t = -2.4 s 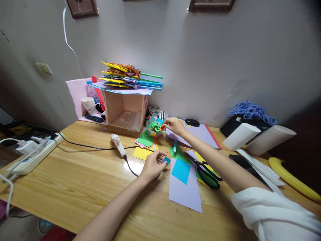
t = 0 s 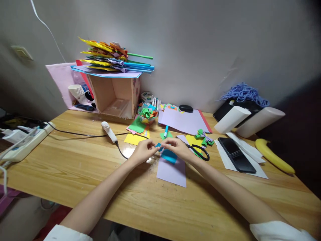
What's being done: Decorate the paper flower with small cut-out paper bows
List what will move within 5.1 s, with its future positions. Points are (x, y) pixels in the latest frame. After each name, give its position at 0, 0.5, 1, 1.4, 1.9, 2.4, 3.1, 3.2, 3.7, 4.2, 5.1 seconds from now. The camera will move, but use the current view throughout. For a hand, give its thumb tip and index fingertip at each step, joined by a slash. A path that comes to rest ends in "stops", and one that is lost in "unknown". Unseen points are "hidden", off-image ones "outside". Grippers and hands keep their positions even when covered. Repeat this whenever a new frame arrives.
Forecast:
small blue paper cut-out: (159, 146) (160, 145) (160, 145) (160, 142) (196, 144) (182, 156) (86, 147) (85, 148) (84, 150) (79, 151) (83, 150)
white hot glue gun: (109, 131) (109, 131) (109, 131) (109, 131) (109, 131) (109, 131) (107, 132) (107, 133) (111, 127) (105, 146) (105, 147)
left hand: (160, 148)/(156, 150) (161, 149)/(158, 142) (161, 146)/(162, 148) (159, 144)/(159, 147) (152, 98)/(152, 93) (186, 154)/(181, 159) (85, 149)/(87, 149) (83, 148)/(86, 149) (80, 150)/(83, 150) (77, 151)/(81, 151) (85, 155)/(84, 152)
right hand: (162, 146)/(161, 147) (163, 144)/(162, 147) (162, 145)/(160, 147) (162, 147)/(161, 145) (202, 145)/(206, 145) (192, 164)/(184, 164) (107, 140)/(111, 135) (108, 138)/(109, 139) (108, 135)/(110, 137) (106, 153)/(102, 159) (105, 156)/(104, 161)

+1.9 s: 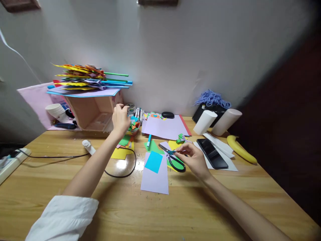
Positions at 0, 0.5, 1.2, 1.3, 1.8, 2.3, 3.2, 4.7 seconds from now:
small blue paper cut-out: (171, 153) (161, 166) (65, 173) (64, 173) (63, 175) (57, 178) (63, 176) (56, 179)
white hot glue gun: (89, 147) (89, 147) (89, 152) (89, 153) (93, 146) (85, 168) (85, 169) (94, 151)
left hand: (130, 114)/(131, 109) (163, 164)/(160, 169) (63, 175)/(67, 174) (61, 174)/(66, 174) (59, 176)/(62, 176) (55, 178)/(60, 178) (65, 180)/(63, 178) (54, 179)/(55, 182)
right hand: (175, 154)/(180, 152) (170, 172)/(163, 174) (89, 160)/(94, 154) (90, 158)/(92, 158) (90, 155)/(92, 156) (87, 176)/(84, 181) (85, 179)/(86, 184) (90, 161)/(94, 164)

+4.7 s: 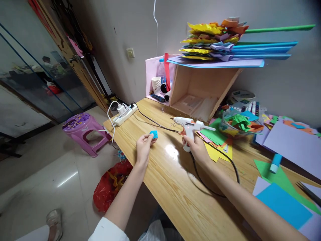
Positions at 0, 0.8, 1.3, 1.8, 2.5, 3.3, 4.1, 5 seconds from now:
small blue paper cut-out: (154, 135) (202, 153) outside outside (307, 201) (309, 195) (297, 191) (290, 178)
white hot glue gun: (189, 128) (178, 125) stops
large black scissors: (311, 193) (311, 193) (311, 193) (311, 193) outside outside outside outside
left hand: (154, 133)/(152, 136) (206, 154)/(200, 151) outside outside outside/(301, 209) outside/(301, 199) (318, 201)/(296, 199) (301, 183)/(285, 181)
right hand: (184, 136)/(183, 140) (216, 157)/(212, 158) outside outside outside outside/(301, 239) outside outside

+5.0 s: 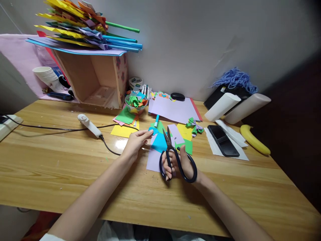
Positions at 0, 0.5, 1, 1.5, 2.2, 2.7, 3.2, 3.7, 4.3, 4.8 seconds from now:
small blue paper cut-out: (153, 131) (156, 134) (157, 136) (157, 136) (157, 136) (158, 134) (157, 137) (159, 137) (158, 137) (154, 135)
large black scissors: (174, 155) (166, 159) (166, 159) (166, 160) (168, 160) (176, 154) (165, 162) (165, 161) (171, 157) (167, 164)
left hand: (155, 132)/(154, 133) (158, 133)/(156, 135) (160, 136)/(157, 140) (161, 136)/(156, 141) (160, 136)/(158, 140) (159, 135)/(158, 137) (160, 136)/(158, 141) (162, 139)/(160, 143) (160, 137)/(159, 141) (156, 134)/(156, 138)
right hand: (183, 145)/(163, 161) (172, 154)/(156, 163) (172, 155)/(158, 163) (173, 156)/(158, 165) (162, 158)/(164, 164) (184, 144)/(165, 158) (168, 153)/(154, 165) (170, 154)/(157, 164) (173, 151)/(165, 162) (172, 156)/(160, 171)

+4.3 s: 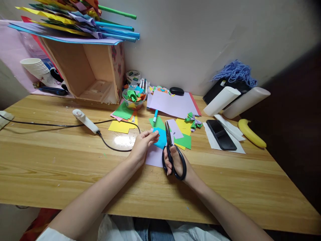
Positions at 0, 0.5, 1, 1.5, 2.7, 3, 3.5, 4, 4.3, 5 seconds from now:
small blue paper cut-out: (157, 133) (153, 130) (149, 137) stops
large black scissors: (172, 152) (168, 159) (186, 136) (184, 145) (175, 153) (180, 148) (193, 140) (192, 140) (193, 138) (198, 131)
left hand: (159, 132)/(158, 136) (155, 129)/(155, 134) (149, 128)/(145, 123) (169, 141)/(169, 143) (160, 147)/(159, 154) (169, 146)/(166, 151) (158, 137)/(160, 139) (157, 137)/(157, 142) (154, 142)/(156, 144) (138, 88)/(135, 83)
right hand: (172, 146)/(164, 157) (171, 151)/(159, 166) (178, 142)/(183, 133) (177, 158)/(178, 141) (169, 161)/(171, 144) (173, 158)/(175, 142) (184, 147)/(189, 136) (185, 145)/(190, 135) (187, 141)/(193, 132) (197, 134)/(202, 130)

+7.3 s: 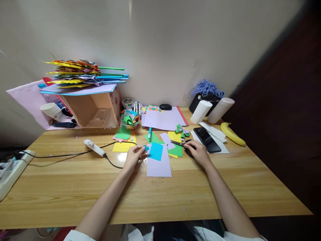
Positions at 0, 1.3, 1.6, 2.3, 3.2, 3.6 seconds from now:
small blue paper cut-out: (147, 149) (153, 158) stops
large black scissors: (184, 145) (191, 152) stops
green and purple paper bow: (182, 131) hidden hidden (164, 143) (155, 150) (115, 169)
left hand: (146, 148)/(145, 149) (149, 151)/(150, 151) (148, 151)/(150, 150) (159, 150)/(156, 142) (152, 150)/(151, 151) (111, 169)/(111, 167)

